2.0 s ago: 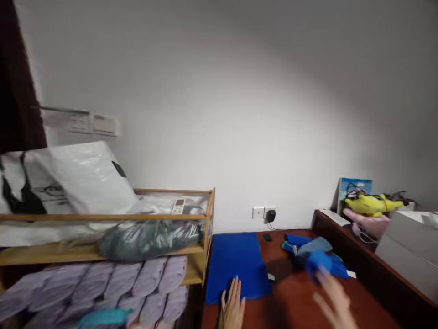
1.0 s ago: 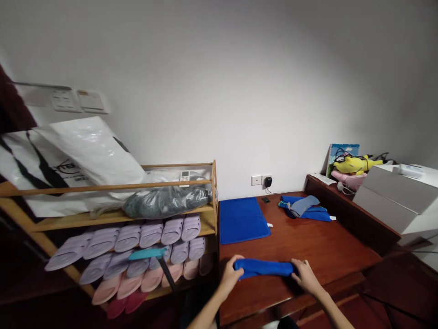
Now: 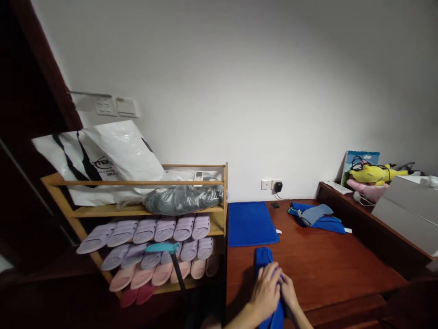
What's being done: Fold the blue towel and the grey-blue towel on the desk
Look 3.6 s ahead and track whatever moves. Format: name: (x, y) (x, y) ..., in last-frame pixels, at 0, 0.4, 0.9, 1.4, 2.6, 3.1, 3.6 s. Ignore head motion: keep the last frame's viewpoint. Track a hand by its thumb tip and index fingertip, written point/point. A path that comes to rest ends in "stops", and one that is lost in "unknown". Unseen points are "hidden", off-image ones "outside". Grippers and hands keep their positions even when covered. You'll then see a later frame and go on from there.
blue towel: (268, 285) (278, 278) (279, 288) (277, 282) (297, 276) (285, 281) (287, 279)
left hand: (275, 285)/(280, 266) (279, 310)/(289, 294) (255, 287)/(251, 291) (284, 312)/(282, 281) (279, 289)/(272, 267) (234, 290)/(232, 271) (227, 303)/(228, 281)
right hand: (277, 273)/(273, 274) (293, 266)/(287, 266) (306, 260)/(303, 259) (280, 282)/(281, 267) unknown

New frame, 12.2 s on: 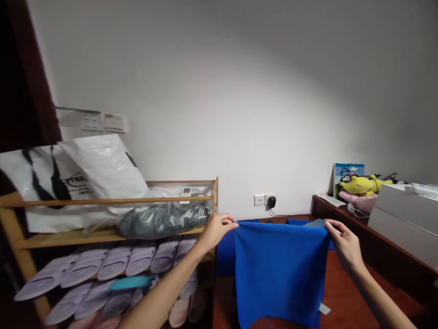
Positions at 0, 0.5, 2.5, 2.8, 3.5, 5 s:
blue towel: (281, 272) (267, 261) (267, 300) (263, 294) (252, 278) outside
left hand: (238, 225)/(236, 226) (229, 221)/(225, 224) (231, 252)/(228, 257) (232, 251)/(229, 249) (238, 265)/(235, 254) (225, 327)/(218, 320)
right hand: (325, 225)/(323, 221) (306, 221)/(305, 215) unknown

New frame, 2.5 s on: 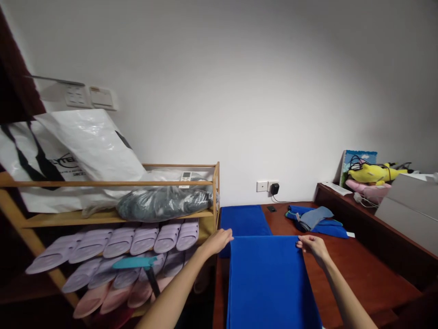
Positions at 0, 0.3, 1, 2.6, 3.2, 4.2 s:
blue towel: (268, 283) (264, 276) (253, 260) (261, 310) (269, 306) (256, 267)
left hand: (233, 237)/(230, 241) (233, 235)/(230, 233) (240, 248)/(236, 237) (226, 306)/(219, 299) (219, 284)/(214, 281) (225, 220)/(218, 222)

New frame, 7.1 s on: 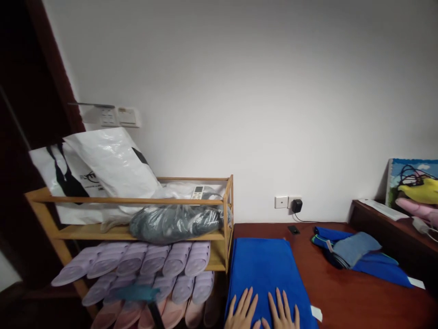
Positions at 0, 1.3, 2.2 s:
blue towel: (266, 281) (261, 255) (262, 256)
left hand: (255, 320)/(258, 294) (254, 274)/(254, 258) (265, 300)/(264, 276)
right hand: (263, 310)/(268, 290) (281, 281)/(284, 265) (331, 268)/(339, 260)

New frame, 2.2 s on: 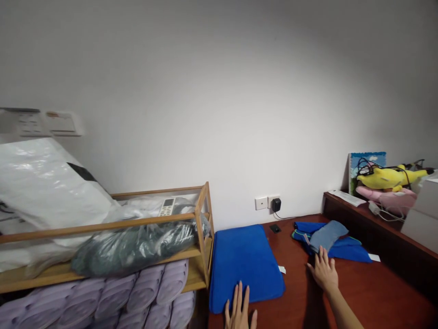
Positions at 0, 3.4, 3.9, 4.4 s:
grey-blue towel: (327, 236) outside outside outside
left hand: (250, 314)/(248, 288) outside outside outside

